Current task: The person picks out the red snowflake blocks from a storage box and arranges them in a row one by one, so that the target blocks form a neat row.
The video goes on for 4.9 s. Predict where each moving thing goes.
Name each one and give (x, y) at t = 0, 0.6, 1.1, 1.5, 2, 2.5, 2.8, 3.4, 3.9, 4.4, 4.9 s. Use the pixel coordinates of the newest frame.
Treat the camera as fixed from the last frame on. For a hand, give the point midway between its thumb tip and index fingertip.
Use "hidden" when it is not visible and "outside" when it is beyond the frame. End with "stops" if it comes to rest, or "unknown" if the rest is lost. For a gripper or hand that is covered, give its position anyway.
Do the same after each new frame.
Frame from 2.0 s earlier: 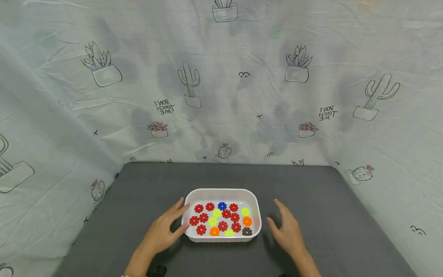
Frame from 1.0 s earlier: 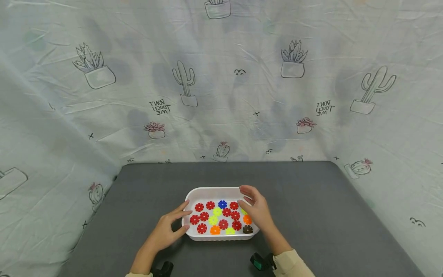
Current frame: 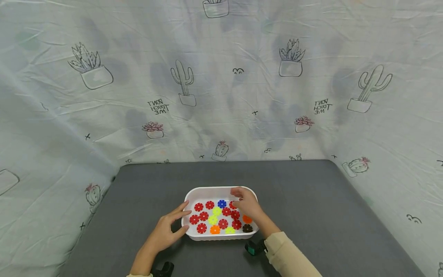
red snowflake block: (233, 205) (233, 205) (233, 205) (233, 205) (234, 204) (234, 206) (233, 204) (234, 201) (232, 199) (238, 197) (260, 188)
right hand: (229, 199) (230, 202) (230, 204) (230, 204) (230, 205) (231, 209) (229, 209) (228, 204) (227, 200) (234, 198) (257, 189)

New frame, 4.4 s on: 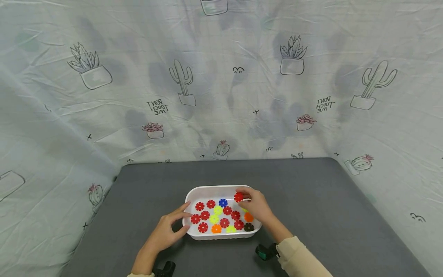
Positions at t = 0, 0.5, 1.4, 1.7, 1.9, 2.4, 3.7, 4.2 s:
red snowflake block: (238, 197) (261, 188) (274, 190) (273, 189) stops
right hand: (235, 198) (257, 189) (272, 191) (271, 190) (270, 190) (271, 190) (243, 193) (232, 200)

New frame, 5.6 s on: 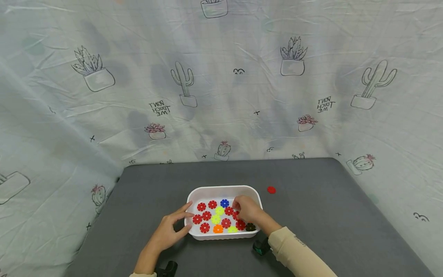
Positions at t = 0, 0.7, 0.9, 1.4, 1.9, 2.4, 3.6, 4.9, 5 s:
red snowflake block: (236, 215) (235, 214) (236, 213) (235, 209) (233, 204) (233, 200) (261, 188) (280, 188) (280, 187)
right hand: (233, 216) (232, 217) (232, 217) (230, 214) (228, 207) (228, 203) (258, 189) (280, 189) (279, 188)

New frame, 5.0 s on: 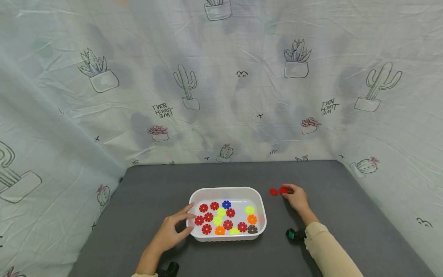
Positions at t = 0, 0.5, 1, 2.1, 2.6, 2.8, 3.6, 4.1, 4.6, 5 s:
red snowflake block: (242, 227) (242, 227) (242, 227) (242, 227) (242, 227) (242, 227) (241, 226) (240, 222) (239, 219) (237, 216)
right hand: (283, 191) (283, 191) (273, 188) (238, 207) (235, 221) (237, 227) (236, 229) (237, 227) (234, 227) (232, 221)

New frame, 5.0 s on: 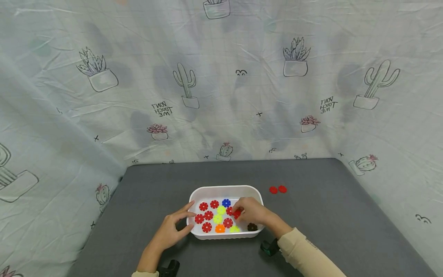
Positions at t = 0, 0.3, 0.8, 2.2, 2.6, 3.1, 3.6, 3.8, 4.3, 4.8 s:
red snowflake block: (237, 214) (235, 209) (248, 195) (291, 187) stops
right hand: (232, 219) (232, 212) (245, 197) (291, 188) (290, 189) (290, 187) (277, 186) (267, 186) (244, 191) (228, 198)

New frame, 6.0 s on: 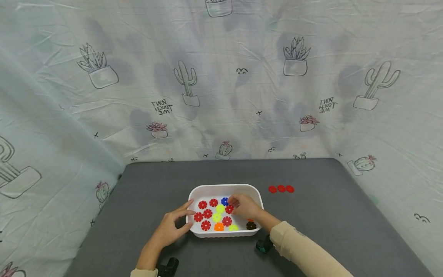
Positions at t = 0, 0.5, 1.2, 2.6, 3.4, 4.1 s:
red snowflake block: (229, 209) (230, 209) (230, 206) (254, 188) (293, 184) (299, 187)
right hand: (227, 210) (226, 212) (226, 212) (252, 189) (293, 185) (299, 188)

